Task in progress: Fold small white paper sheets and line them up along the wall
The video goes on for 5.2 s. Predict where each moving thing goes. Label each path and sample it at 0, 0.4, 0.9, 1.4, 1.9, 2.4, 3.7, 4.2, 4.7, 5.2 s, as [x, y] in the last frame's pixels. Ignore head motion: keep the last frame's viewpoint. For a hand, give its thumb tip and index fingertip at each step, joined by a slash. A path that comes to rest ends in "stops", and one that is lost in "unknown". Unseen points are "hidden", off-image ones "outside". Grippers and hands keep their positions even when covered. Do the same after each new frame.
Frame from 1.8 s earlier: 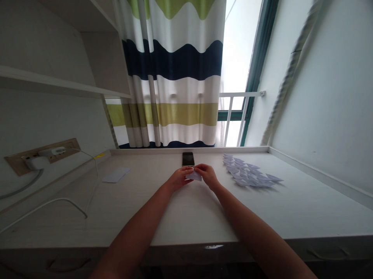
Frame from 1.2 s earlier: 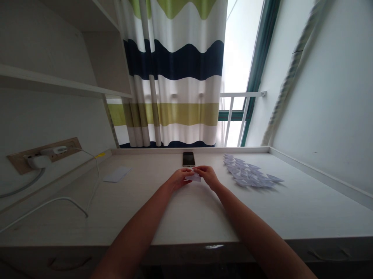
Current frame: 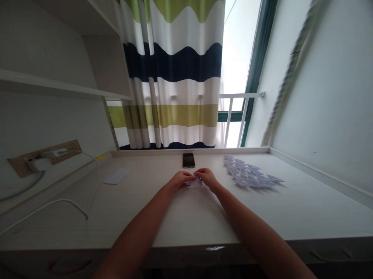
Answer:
small white folded paper: [194, 181] [193, 180] [193, 177] [194, 177] [189, 174] [188, 174] [192, 172] stops
left hand: [197, 179]/[195, 178] [197, 177]/[195, 177] [196, 173]/[194, 178] [196, 173]/[194, 178] [193, 169]/[192, 171] [192, 171]/[188, 173] [194, 171]/[192, 172] [193, 170]/[190, 165] [193, 169]/[191, 169] [193, 169]/[194, 167]
right hand: [195, 173]/[193, 176] [193, 173]/[193, 175] [194, 171]/[195, 174] [194, 171]/[194, 174] [191, 175]/[191, 169] [192, 175]/[190, 173] [194, 170]/[196, 169] [194, 170]/[194, 167] [195, 170]/[195, 170] [195, 170]/[196, 170]

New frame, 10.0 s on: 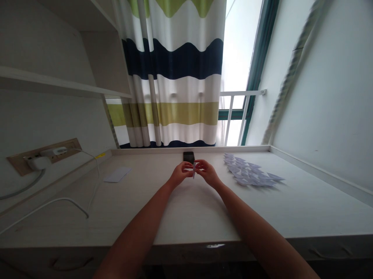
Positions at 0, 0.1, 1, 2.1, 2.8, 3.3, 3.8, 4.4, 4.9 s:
right hand: [194, 170]/[194, 163] [194, 170]/[194, 164] [195, 169]/[194, 168] [194, 168]/[194, 168] [195, 167]/[196, 169] [193, 169]/[193, 170] [194, 168]/[195, 168] [192, 171]/[193, 172] [193, 170]/[195, 171]

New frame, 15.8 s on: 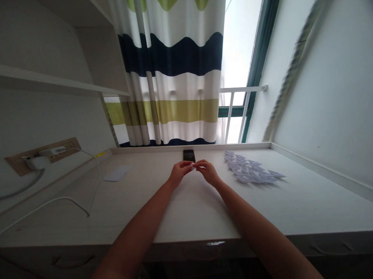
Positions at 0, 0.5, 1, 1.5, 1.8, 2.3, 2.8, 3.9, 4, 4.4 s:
right hand: [195, 168]/[192, 167] [194, 167]/[194, 166] [193, 168]/[195, 168] [198, 163]/[199, 163] [198, 161]/[201, 163] [199, 161]/[202, 163] [197, 162]/[200, 164] [196, 165]/[202, 164] [196, 165]/[202, 164] [194, 166]/[196, 163]

